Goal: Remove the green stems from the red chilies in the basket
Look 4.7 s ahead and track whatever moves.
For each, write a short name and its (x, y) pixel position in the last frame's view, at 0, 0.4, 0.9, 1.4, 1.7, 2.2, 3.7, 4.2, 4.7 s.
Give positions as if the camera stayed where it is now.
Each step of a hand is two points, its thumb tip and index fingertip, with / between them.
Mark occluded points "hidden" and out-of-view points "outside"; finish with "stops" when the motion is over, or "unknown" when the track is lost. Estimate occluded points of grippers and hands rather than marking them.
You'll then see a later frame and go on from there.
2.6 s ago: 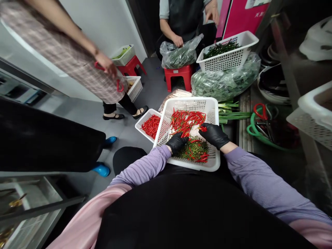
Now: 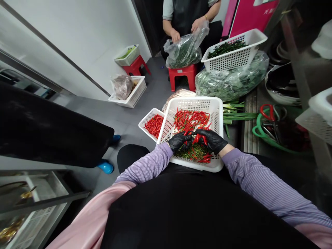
bunch of red chilies: (200, 138) (201, 140) (203, 139) (202, 138) (202, 138) (204, 135) hidden hidden (216, 124)
left hand: (196, 134)/(197, 135) (200, 139)/(200, 135) (199, 139)/(201, 138) (201, 137)/(196, 143) (203, 140)/(197, 142) (197, 136)/(193, 141) (197, 142)/(195, 144) (197, 143)/(195, 138) (197, 147)/(197, 145)

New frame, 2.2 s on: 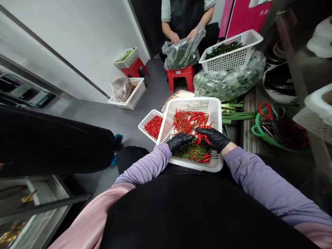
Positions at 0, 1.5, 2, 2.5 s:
bunch of red chilies: (203, 136) hidden hidden (214, 124)
left hand: (195, 137)/(192, 142) (196, 143)/(194, 145) (196, 143)/(194, 138) (196, 147)/(196, 146)

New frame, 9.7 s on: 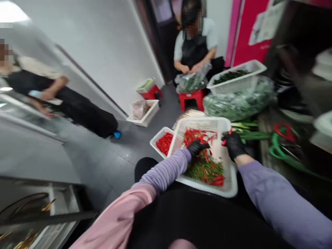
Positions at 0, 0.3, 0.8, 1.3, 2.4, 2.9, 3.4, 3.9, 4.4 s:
bunch of red chilies: (226, 139) (218, 144) (220, 140) (223, 146) (221, 144) (215, 147) (220, 144) (216, 162) (216, 150)
few red chilies with green stems: hidden (205, 149) (202, 152) (204, 153) (205, 158) (208, 157) (205, 158) (198, 156) (204, 157)
left hand: (213, 147)/(209, 146) (215, 149)/(213, 145) (212, 148)/(208, 149) (215, 146)/(215, 146) (214, 158)/(209, 160) (215, 155)/(212, 156) (214, 152)/(211, 156) (207, 155)/(200, 158) (214, 160)/(210, 161)
right hand: (221, 135)/(224, 137) (212, 141)/(216, 143) (212, 139)/(217, 141) (220, 140)/(222, 140) (214, 145)/(219, 146) (209, 150)/(213, 150) (214, 148)/(217, 148) (218, 168)/(219, 166) (208, 147)/(213, 149)

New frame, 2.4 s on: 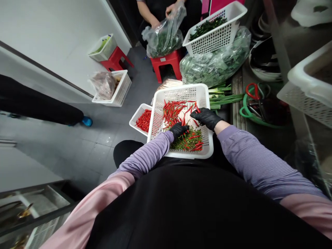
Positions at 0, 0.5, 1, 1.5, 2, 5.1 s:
bunch of red chilies: (197, 113) (192, 116) (196, 112) (194, 131) (193, 119) hidden
few red chilies with green stems: (183, 129) (186, 127) (183, 129) (176, 129) (182, 128) hidden
left hand: (191, 127)/(187, 130) (193, 124)/(190, 125) (191, 122)/(189, 126) (184, 126)/(179, 130) (192, 130)/(188, 131) (180, 110)/(183, 116)
right hand: (191, 115)/(195, 115) (186, 120)/(190, 120) (191, 117)/(193, 118) (196, 136)/(196, 134) (185, 118)/(190, 119) unknown

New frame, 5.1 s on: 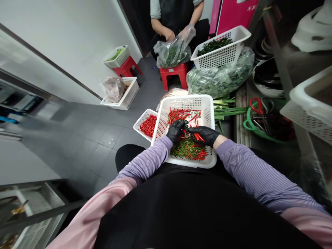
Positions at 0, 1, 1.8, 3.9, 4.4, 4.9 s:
bunch of red chilies: hidden (201, 128) (217, 117) hidden (200, 126) (202, 129)
left hand: (186, 118)/(188, 124) (197, 128)/(192, 133) (199, 128)/(199, 127) (197, 129)/(194, 128) (193, 129)/(191, 128) (192, 121)/(186, 121)

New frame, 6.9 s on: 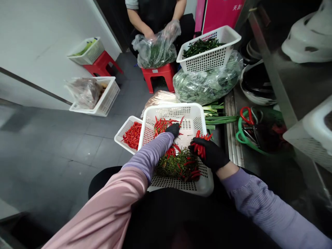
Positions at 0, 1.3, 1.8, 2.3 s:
bunch of red chilies: (200, 146) (189, 151) (199, 152) (206, 146)
left hand: (180, 128)/(179, 127) (191, 153)/(186, 157) (194, 155)/(185, 158) (180, 149)/(179, 150)
right hand: (193, 139)/(194, 142) (184, 152)/(187, 150) (188, 146)/(191, 141) (194, 142)/(197, 143)

